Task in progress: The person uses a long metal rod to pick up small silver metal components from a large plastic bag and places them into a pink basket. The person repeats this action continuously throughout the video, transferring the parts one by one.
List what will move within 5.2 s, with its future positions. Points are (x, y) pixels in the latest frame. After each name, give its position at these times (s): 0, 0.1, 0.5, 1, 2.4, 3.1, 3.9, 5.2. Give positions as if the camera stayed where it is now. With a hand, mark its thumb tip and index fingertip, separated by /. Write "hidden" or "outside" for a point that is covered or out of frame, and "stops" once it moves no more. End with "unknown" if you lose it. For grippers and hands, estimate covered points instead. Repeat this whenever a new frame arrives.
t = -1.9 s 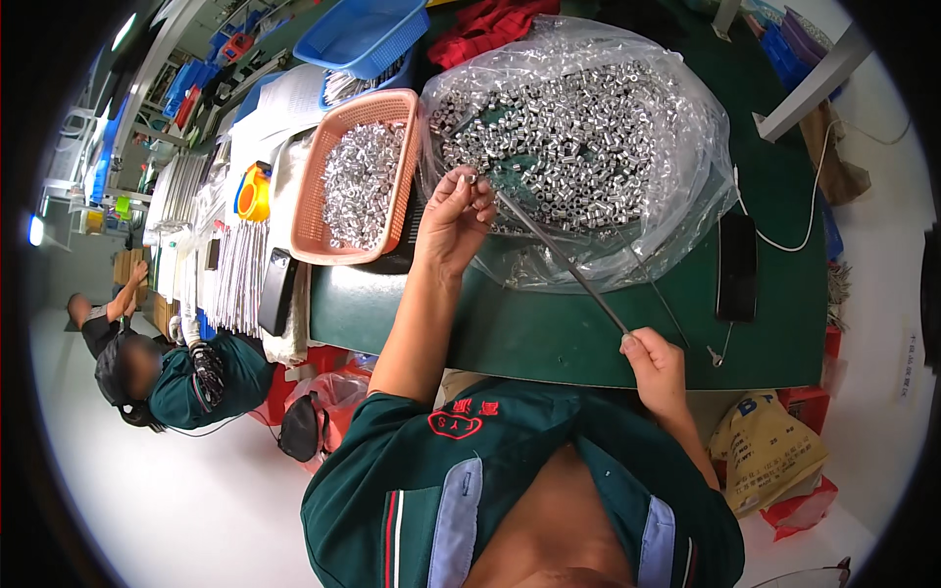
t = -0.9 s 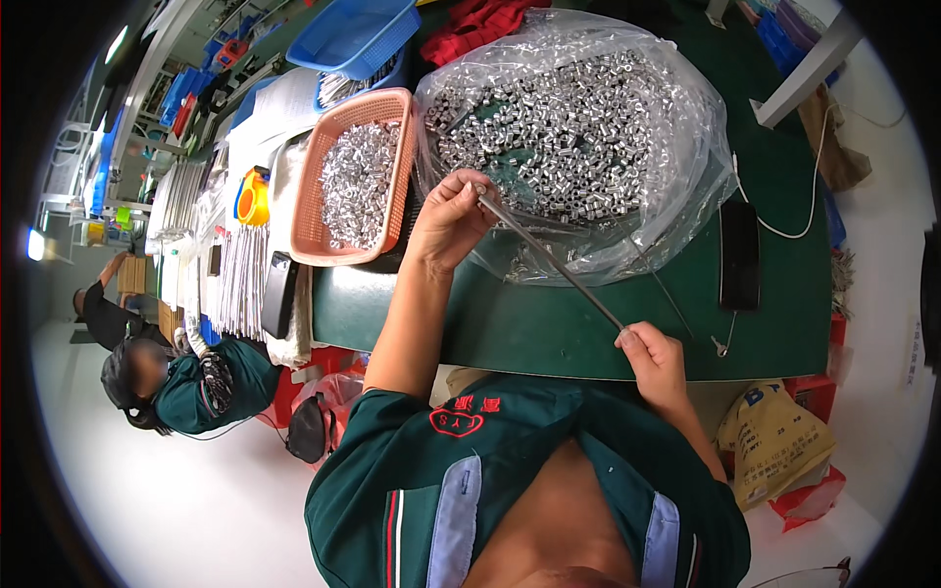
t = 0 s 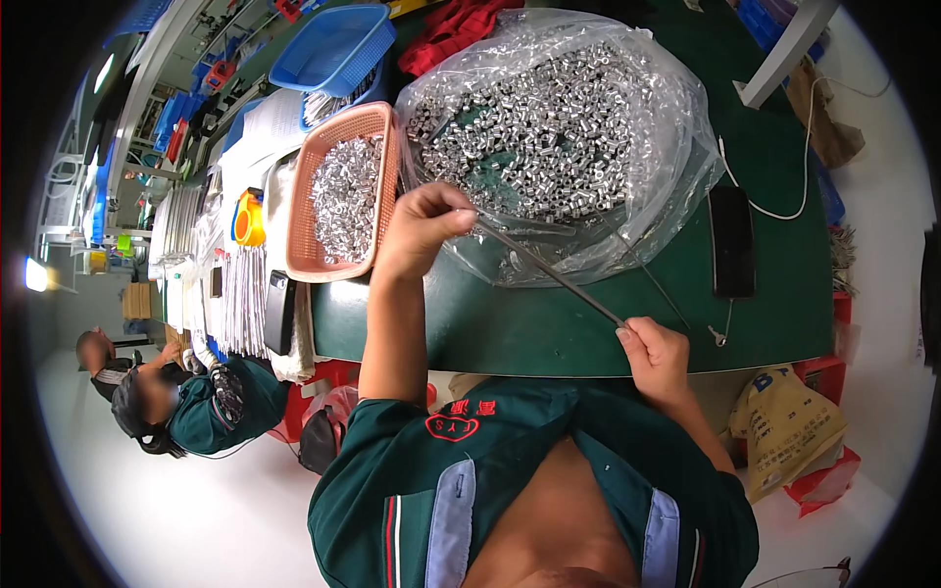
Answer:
long metal rod: (544, 266) (542, 261) (568, 234) (568, 233) (561, 239) (565, 231) (555, 246) (563, 240)
small silver metal component: (476, 222) (509, 239) (627, 302) (630, 302) (624, 304) (629, 302) (622, 306) hidden
small silver metal component: hidden hidden hidden (476, 152) (568, 261) hidden hidden hidden
small silver metal component: hidden hidden hidden hidden hidden (486, 160) (477, 187) hidden
left hand: (473, 218)/(469, 209) (503, 237)/(497, 224) (474, 175)/(471, 161) (463, 149)/(473, 148) (552, 274)/(554, 253) (477, 163)/(483, 155) (472, 180)/(474, 175) (430, 178)/(450, 183)
right hand: (622, 329)/(630, 331) (619, 325)/(628, 329) (630, 311)/(632, 315) stops

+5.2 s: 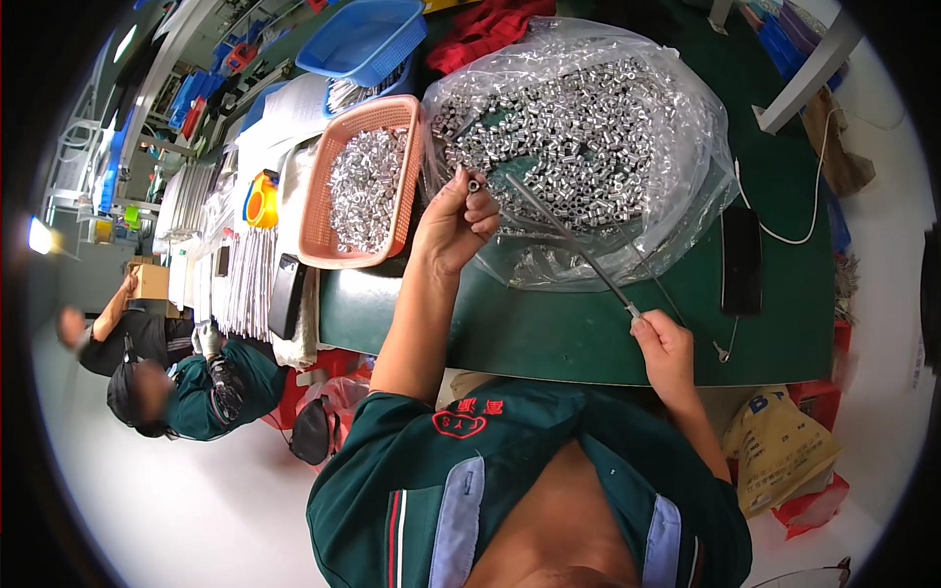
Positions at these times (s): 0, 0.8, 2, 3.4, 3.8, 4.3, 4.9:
long metal rod: (579, 247) (576, 241) (599, 228) (570, 249) (583, 237) (590, 229) (571, 244)
small silver metal component: hidden hidden hidden (495, 181) (583, 244) hidden hidden
left hand: (456, 174)/(475, 181) (472, 182)/(483, 175) (515, 186)/(516, 164) (488, 174)/(501, 175) (567, 254)/(571, 246) (526, 176)/(524, 161) (493, 183)/(495, 167)

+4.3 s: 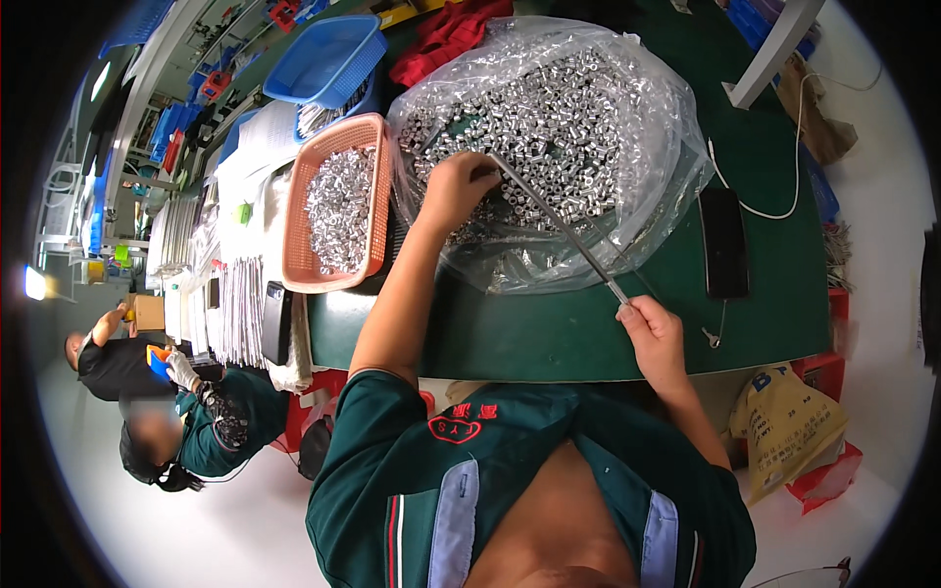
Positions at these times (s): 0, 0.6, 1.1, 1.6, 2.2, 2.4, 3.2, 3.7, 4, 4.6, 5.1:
long metal rod: (565, 228) (547, 245) (546, 254) (544, 261) (549, 258) (562, 250) (560, 251) (556, 253) (545, 260) (545, 256) (541, 265)
small silver metal component: hidden (463, 185) (464, 201) (463, 210) (467, 206) hidden hidden hidden hidden hidden hidden
small silver metal component: hidden hidden hidden hidden hidden hidden (444, 193) (445, 205) (458, 211) (439, 211) (457, 218)
left hand: (496, 180)/(494, 166) (460, 193)/(461, 176) (460, 204)/(459, 193) (459, 202)/(458, 203) (461, 198)/(458, 201) (421, 181)/(423, 188) (432, 198)/(443, 183) (437, 211)/(444, 198) (450, 216)/(459, 201) (428, 215)/(445, 202) (451, 222)/(455, 212)

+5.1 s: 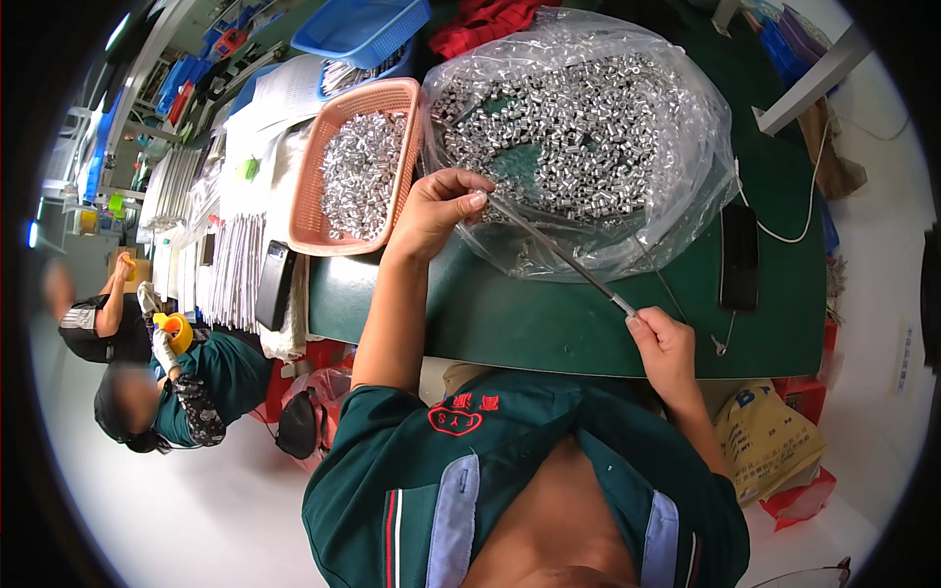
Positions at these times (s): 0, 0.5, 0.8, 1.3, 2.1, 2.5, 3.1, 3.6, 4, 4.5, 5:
long metal rod: (565, 254) (554, 250) (557, 239) (572, 247) (573, 179) (508, 140) (492, 140) (493, 134) (487, 148) (498, 136) (497, 143)
small silver metal component: (488, 196) (507, 211) (527, 209) hidden hidden hidden hidden hidden hidden hidden hidden
small silver metal component: hidden hidden hidden (476, 167) (515, 191) (527, 214) (534, 229) (537, 236) (526, 229) (539, 241) (518, 221)
left hand: (483, 199)/(487, 189) (499, 210)/(501, 200) (518, 208)/(525, 203) (459, 167)/(486, 159) (501, 196)/(519, 178) (514, 220)/(525, 204) (526, 233)/(534, 219) (531, 238)/(538, 224) (516, 230)/(525, 215) (533, 243)/(541, 231) (507, 225)/(518, 209)
right hand: (633, 319)/(638, 327) (623, 318)/(626, 328) (622, 312)/(623, 320) (637, 320)/(638, 329) (621, 287)/(626, 298) (558, 246)/(550, 241) (543, 236)/(537, 243) (545, 244)/(540, 249) (545, 247)/(536, 244) (547, 245)/(540, 250) (552, 247)/(549, 248)

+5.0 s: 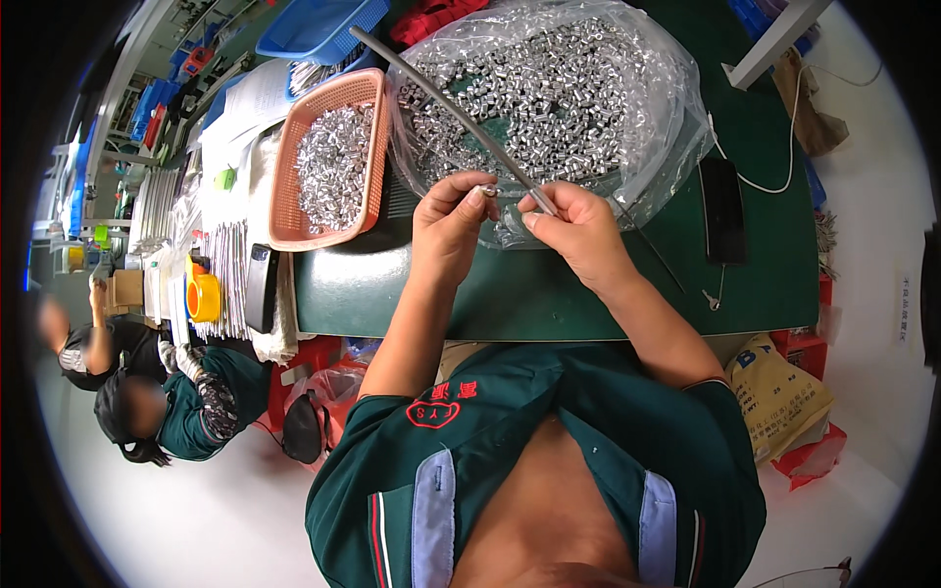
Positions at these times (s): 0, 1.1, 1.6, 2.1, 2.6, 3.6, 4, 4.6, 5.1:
long metal rod: (462, 116) (550, 226) (559, 208) (533, 201) (513, 200) (589, 188) (584, 199) (557, 215) (554, 220)
small silver metal component: (490, 190) (458, 161) (450, 162) (519, 192) (561, 225) hidden hidden hidden hidden
left hand: (479, 194)/(489, 179) (444, 162)/(459, 150) (445, 163)/(456, 154) (505, 187)/(521, 186) (549, 216)/(561, 214) (500, 157)/(509, 138) (507, 154)/(512, 138) (479, 129)/(490, 129) (485, 140)/(486, 137)
right hand: (527, 212)/(524, 213) (620, 296)/(618, 289) (648, 270)/(655, 253) (631, 256)/(623, 232) (608, 256)/(602, 266) (635, 270)/(619, 279) (629, 277)/(613, 285) (618, 288)/(607, 294) (618, 288)/(609, 292)

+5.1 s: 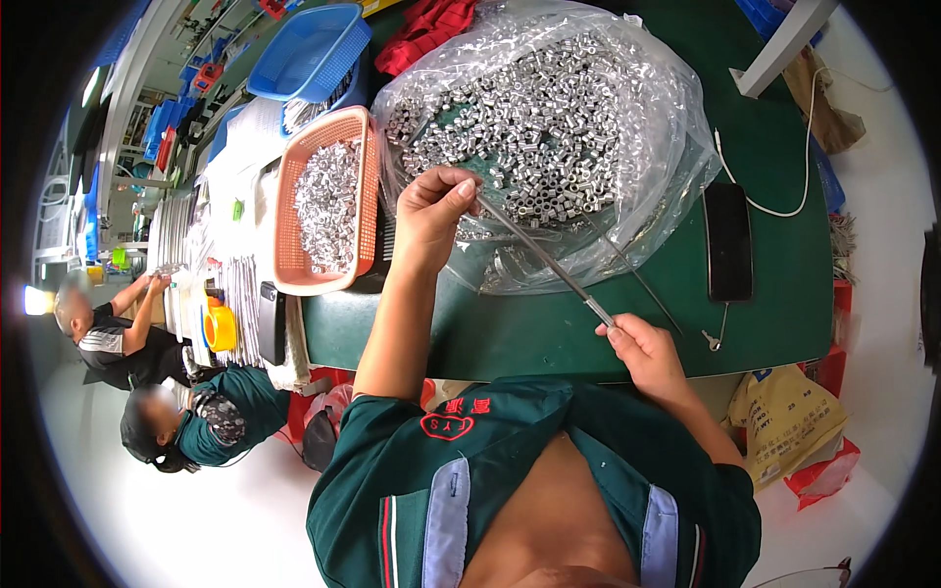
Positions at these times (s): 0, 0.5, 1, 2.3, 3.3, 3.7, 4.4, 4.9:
long metal rod: (547, 260) (537, 261) (573, 226) (546, 248) (542, 249) (572, 227) (545, 247) (541, 259)
small silver metal component: (476, 193) (493, 221) hidden hidden hidden hidden hidden hidden
small silver metal component: hidden hidden hidden (470, 180) (512, 221) hidden hidden hidden
small silver metal component: hidden hidden hidden hidden hidden hidden (461, 172) (472, 198)
left hand: (467, 186)/(470, 180) (486, 211)/(479, 182) (495, 190)/(494, 168) (465, 170)/(478, 176) (510, 210)/(513, 211) (488, 178)/(485, 165) (450, 170)/(467, 162) (470, 188)/(469, 189)
right hand: (611, 332)/(603, 334) (604, 336)/(593, 345) (619, 313)/(608, 320) (608, 321)/(600, 322) (604, 328)/(593, 342) (616, 314)/(604, 323) (606, 324)/(596, 333) (601, 327)/(594, 329)

